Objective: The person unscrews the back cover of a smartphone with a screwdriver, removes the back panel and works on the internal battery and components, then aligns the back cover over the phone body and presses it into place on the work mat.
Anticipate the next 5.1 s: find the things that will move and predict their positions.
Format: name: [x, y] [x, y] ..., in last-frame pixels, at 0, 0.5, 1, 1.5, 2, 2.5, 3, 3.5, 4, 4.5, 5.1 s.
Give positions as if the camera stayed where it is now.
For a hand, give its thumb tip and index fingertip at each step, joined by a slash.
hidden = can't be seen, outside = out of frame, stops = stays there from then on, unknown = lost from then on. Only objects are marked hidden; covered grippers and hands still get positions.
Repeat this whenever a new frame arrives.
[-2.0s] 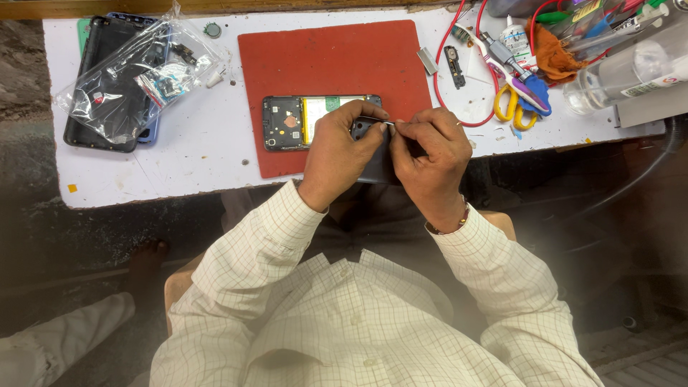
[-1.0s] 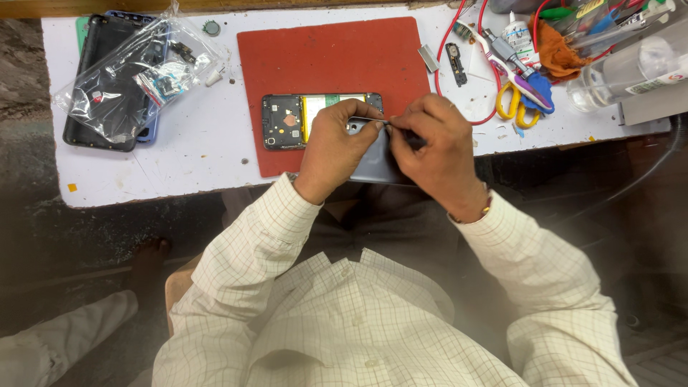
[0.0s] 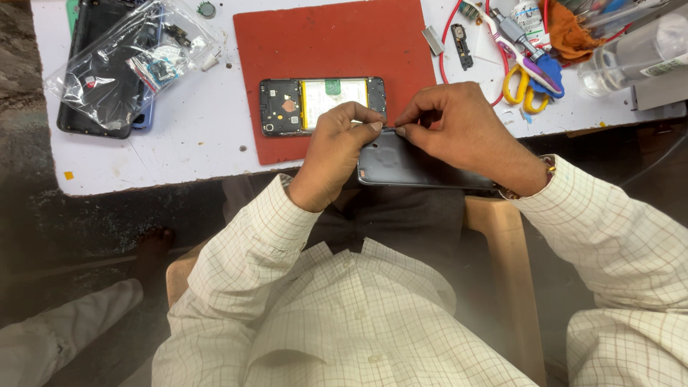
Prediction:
dark grey phone back cover: [417, 158] [414, 158] [412, 153] [415, 157] [401, 137] [351, 61] [348, 76] [348, 77] [351, 75] [354, 71] [354, 47]
left hand: [377, 127]/[383, 123] [377, 126]/[385, 123] [373, 119]/[380, 117] [375, 122]/[382, 120] [371, 99]/[370, 96] [323, 19]/[336, 19] [332, 30]/[338, 32] [330, 33]/[337, 34] [336, 41]/[337, 38] [331, 33]/[332, 30] [322, 13]/[322, 10]
right hand: [405, 129]/[402, 125] [405, 132]/[407, 125] [404, 127]/[407, 120] [401, 131]/[401, 125] [397, 106]/[393, 98] [351, 31]/[351, 25] [348, 47]/[352, 45] [347, 49]/[356, 51] [349, 50]/[357, 52] [355, 52]/[363, 44] [380, 146]/[364, 132]

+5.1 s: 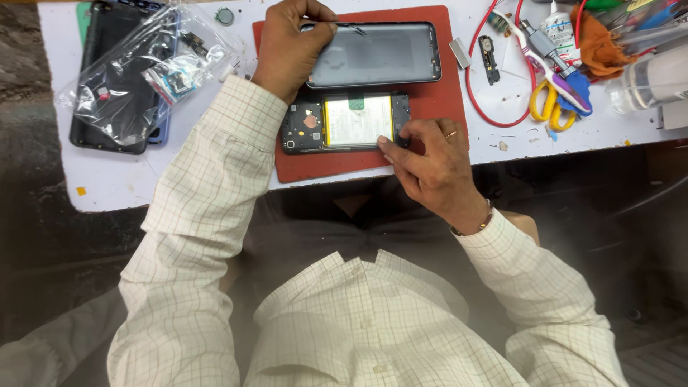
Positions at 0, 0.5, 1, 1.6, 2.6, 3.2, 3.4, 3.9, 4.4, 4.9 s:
dark grey phone back cover: [372, 54] [370, 52] [375, 59] [377, 69] stops
left hand: [340, 18]/[340, 15] [340, 16]/[340, 12] [345, 24]/[346, 19] [353, 34]/[353, 30] [352, 38]/[352, 35] stops
right hand: [395, 156]/[381, 143] [396, 157]/[375, 139] [409, 69]/[413, 42] [380, 38]/[380, 34] [383, 43]/[382, 37] [370, 41]/[376, 36] [370, 40]/[376, 36] [374, 39]/[377, 35] [386, 41]/[386, 35] [386, 42]/[385, 36]

